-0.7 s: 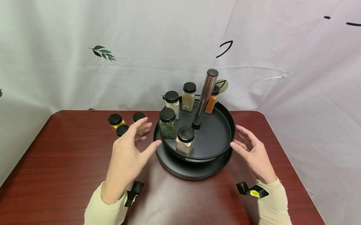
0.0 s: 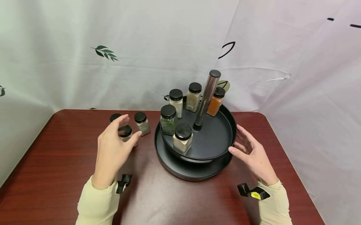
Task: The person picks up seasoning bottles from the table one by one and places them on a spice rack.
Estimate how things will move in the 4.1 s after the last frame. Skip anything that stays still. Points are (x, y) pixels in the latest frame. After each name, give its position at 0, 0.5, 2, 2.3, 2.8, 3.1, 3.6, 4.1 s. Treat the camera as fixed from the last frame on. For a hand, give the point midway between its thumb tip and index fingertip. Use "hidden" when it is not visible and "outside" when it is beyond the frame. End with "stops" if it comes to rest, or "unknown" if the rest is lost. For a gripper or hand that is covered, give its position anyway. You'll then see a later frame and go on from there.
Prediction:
left hand: (130, 124) (124, 126) (123, 131) (123, 135) stops

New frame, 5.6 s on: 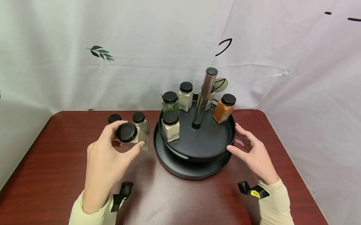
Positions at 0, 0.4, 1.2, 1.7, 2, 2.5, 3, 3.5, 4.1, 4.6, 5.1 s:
gray-tan powder spice jar: (133, 136) (142, 139) (170, 142) (184, 138) (188, 138) (191, 139) (192, 140) (193, 139) (186, 138) stops
left hand: (130, 134) (139, 138) (171, 142) (189, 137) (192, 137) (194, 136) (195, 137) (195, 138) (182, 136) (155, 129) (130, 122)

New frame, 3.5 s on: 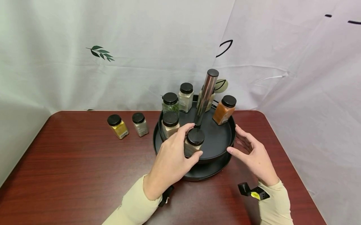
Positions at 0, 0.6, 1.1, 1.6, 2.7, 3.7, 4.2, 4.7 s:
left hand: (195, 139) (182, 138) (156, 130) (130, 123) (113, 121) (109, 124) (108, 127) (106, 125)

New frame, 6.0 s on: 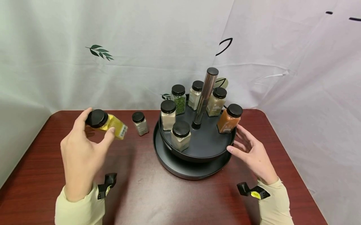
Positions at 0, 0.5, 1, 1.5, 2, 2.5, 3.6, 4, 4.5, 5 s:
yellow powder spice jar: (108, 123) (115, 126) (134, 133) (159, 142) (184, 145) (194, 140) (201, 140) (200, 141) (195, 140) (195, 140)
left hand: (95, 119) (103, 123) (123, 128) (152, 138) (180, 143) (191, 138) (199, 138) (198, 139) (188, 140) (161, 131)

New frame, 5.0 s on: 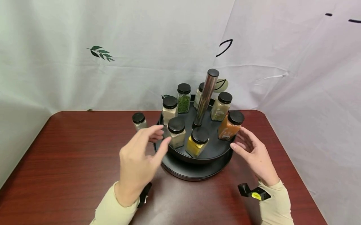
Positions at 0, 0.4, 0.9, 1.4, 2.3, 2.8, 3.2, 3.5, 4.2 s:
gray pepper spice jar: (140, 122) (140, 122) (140, 122) (140, 122) (146, 129) (145, 130) (148, 136) (151, 139) (214, 164)
left hand: (163, 132) (140, 122) (130, 121) (127, 123) (135, 125) (134, 126) (132, 130) (131, 131) (139, 143)

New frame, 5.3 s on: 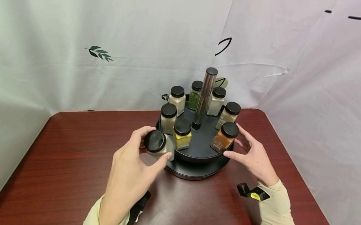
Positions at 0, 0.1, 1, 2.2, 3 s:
gray pepper spice jar: (160, 145) (164, 146) (194, 144) (210, 140) (210, 139)
left hand: (159, 144) (162, 145) (198, 143) (209, 137) (208, 134)

